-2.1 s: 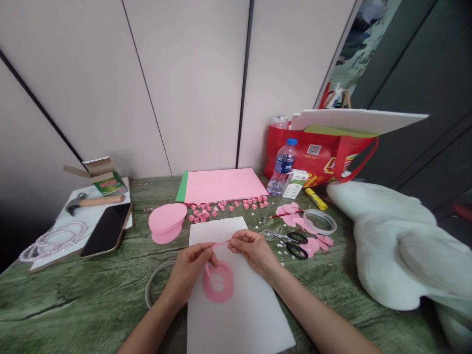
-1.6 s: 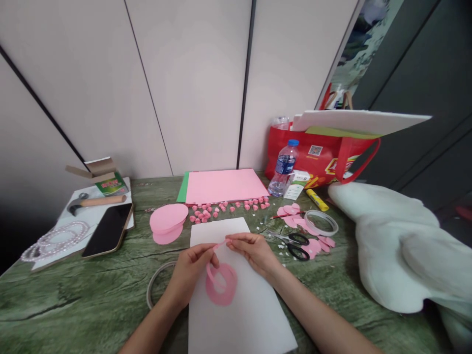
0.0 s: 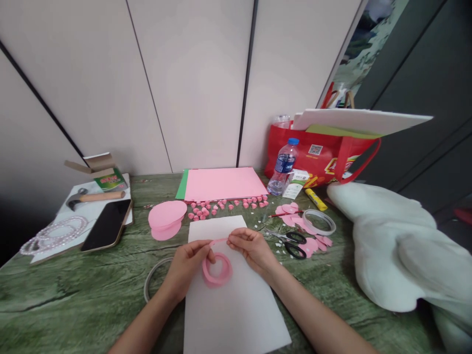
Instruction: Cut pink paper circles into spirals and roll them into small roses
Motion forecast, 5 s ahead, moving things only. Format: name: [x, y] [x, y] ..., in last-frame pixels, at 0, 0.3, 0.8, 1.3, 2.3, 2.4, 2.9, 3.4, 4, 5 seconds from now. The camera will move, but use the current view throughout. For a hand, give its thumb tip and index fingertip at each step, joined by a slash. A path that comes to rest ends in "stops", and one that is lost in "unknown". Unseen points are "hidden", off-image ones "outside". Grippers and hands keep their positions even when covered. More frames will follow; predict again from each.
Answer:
pink paper spiral strip: [218, 266] [217, 263] [218, 266] [218, 261] [213, 258] [211, 259] [210, 262] [213, 261] stops
left hand: [212, 246]/[216, 260] [212, 247]/[218, 251] [212, 248]/[217, 251] [212, 247]/[218, 245] [208, 243]/[214, 244] [208, 243]/[214, 244] [208, 245]/[214, 246] stops
right hand: [232, 239]/[233, 234] [232, 239]/[233, 237] [233, 241]/[231, 235] [232, 240]/[233, 237] [228, 240]/[227, 238] [227, 242]/[227, 239] [225, 243]/[225, 241] [228, 240]/[227, 236] stops

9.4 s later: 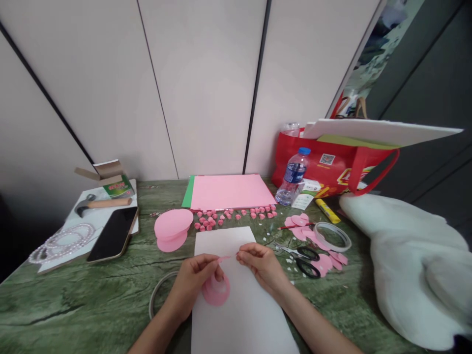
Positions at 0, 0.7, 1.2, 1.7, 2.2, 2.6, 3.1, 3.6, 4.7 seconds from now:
pink paper spiral strip: [217, 285] [214, 290] [214, 289] [212, 283] [215, 282] [226, 277] [225, 273] [225, 277] [228, 272]
left hand: [220, 262]/[224, 271] [220, 262]/[223, 271] [221, 262]/[224, 268] [220, 261]/[224, 260] [222, 264]/[227, 262] [225, 267]/[227, 258] [227, 267]/[229, 258] [224, 265]/[227, 267] [222, 262]/[225, 270]

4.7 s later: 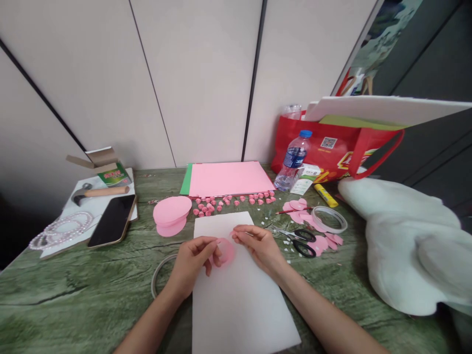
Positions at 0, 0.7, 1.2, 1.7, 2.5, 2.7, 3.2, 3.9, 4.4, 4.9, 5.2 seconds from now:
pink paper spiral strip: [225, 252] [222, 253] [222, 252] [225, 256] [228, 256] [225, 257] [231, 259] [232, 261] [232, 261] [232, 257] [230, 255]
left hand: [219, 243]/[222, 250] [220, 245]/[224, 250] [219, 243]/[223, 248] [223, 247]/[228, 249] [223, 248]/[229, 246] [221, 245]/[227, 244] [224, 248]/[229, 246] [228, 252]/[232, 249] [226, 249]/[230, 248] [227, 250]/[233, 244] [227, 249]/[232, 244]

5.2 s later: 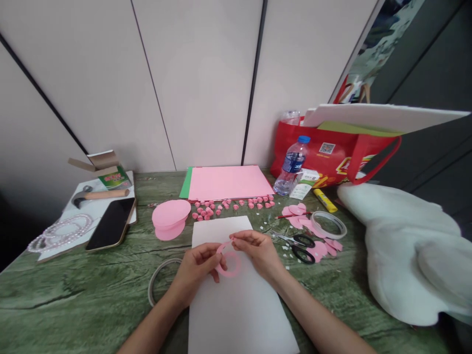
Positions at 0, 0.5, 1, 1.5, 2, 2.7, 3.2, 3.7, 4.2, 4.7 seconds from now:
left hand: [225, 254]/[230, 249] [221, 251]/[226, 246] [227, 257]/[231, 256] [219, 247]/[224, 250] [225, 253]/[229, 253] [225, 252]/[230, 258] [225, 253]/[228, 260] [226, 253]/[228, 259] stops
right hand: [236, 242]/[235, 236] [236, 242]/[234, 238] [232, 250]/[236, 247] [231, 248]/[228, 242] [230, 253]/[233, 249] [230, 248]/[230, 242] [230, 249]/[232, 243] [231, 248]/[229, 242] [229, 253]/[232, 249] [230, 251]/[231, 246]

